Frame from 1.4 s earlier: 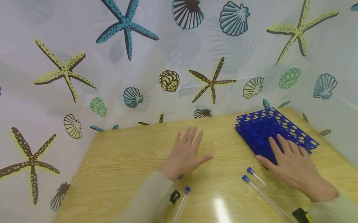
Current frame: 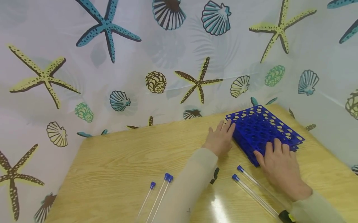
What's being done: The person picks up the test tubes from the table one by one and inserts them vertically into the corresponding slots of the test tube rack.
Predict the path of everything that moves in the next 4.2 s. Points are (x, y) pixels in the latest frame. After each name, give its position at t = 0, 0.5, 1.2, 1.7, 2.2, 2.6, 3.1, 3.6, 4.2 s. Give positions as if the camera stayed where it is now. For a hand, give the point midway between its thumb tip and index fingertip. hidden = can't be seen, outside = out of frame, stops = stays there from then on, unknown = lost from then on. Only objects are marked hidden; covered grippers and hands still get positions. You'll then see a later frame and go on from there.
blue test tube rack: (262, 133) (261, 132) (251, 132) (244, 132) (237, 132) (232, 133) (225, 135) (217, 137) (209, 139)
left hand: (232, 132) (230, 129) (223, 130) (215, 133) (210, 135) (206, 140) (201, 142) (195, 146) (190, 152)
right hand: (260, 146) (259, 146) (252, 145) (249, 144) (246, 144) (242, 143) (239, 144) (235, 144) (229, 143)

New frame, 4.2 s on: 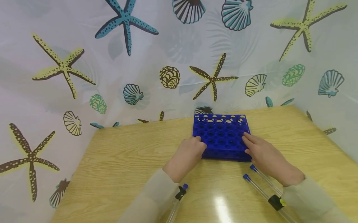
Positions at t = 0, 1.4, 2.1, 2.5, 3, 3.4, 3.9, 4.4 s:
blue test tube rack: (222, 137) (210, 138) stops
left hand: (202, 149) (190, 147) (187, 150) stops
right hand: (242, 142) (231, 142) (231, 143) (230, 142) (231, 142) (243, 143) (248, 152) (251, 161)

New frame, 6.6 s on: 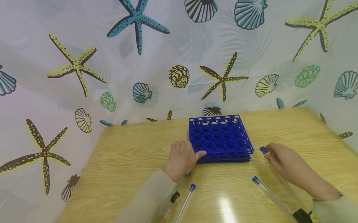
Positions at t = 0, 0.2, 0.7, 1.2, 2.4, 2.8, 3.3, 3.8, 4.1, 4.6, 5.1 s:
clear test tube with blue cap: (281, 174) (278, 170) (275, 161) (270, 152) (255, 135) (253, 137) (253, 138) stops
right hand: (260, 152) (260, 147) (262, 140) (261, 135) (256, 123) (254, 124) (253, 127) (251, 131) (251, 131) (251, 135) (256, 142)

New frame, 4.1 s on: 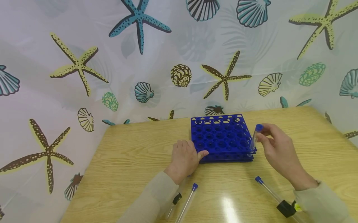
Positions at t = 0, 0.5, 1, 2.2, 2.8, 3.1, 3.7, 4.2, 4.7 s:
clear test tube with blue cap: (280, 200) (280, 200) (280, 200) (280, 200) (280, 200) (282, 202) (285, 200) (285, 195) (285, 186)
right hand: (254, 131) (253, 135) (259, 142) (261, 171) (263, 182) (264, 185) (266, 183) (267, 175) (268, 165)

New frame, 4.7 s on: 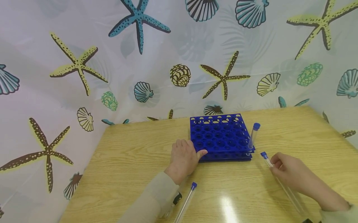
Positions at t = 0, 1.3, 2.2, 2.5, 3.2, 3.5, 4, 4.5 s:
clear test tube with blue cap: (282, 185) (273, 143) (259, 124) (255, 123) (251, 125) (250, 127) (249, 130) (249, 132)
right hand: (267, 164) (267, 129) (258, 118) (256, 116) (250, 119) (249, 121) (250, 124) (249, 126)

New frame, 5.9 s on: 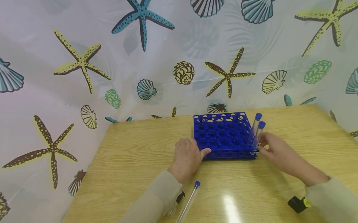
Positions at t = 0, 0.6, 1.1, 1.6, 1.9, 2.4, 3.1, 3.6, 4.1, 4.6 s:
left hand: (200, 150) (200, 151) (200, 151) (200, 151) (200, 150) (198, 147) (182, 165) (171, 183) stops
right hand: (254, 142) (248, 144) (249, 147) stops

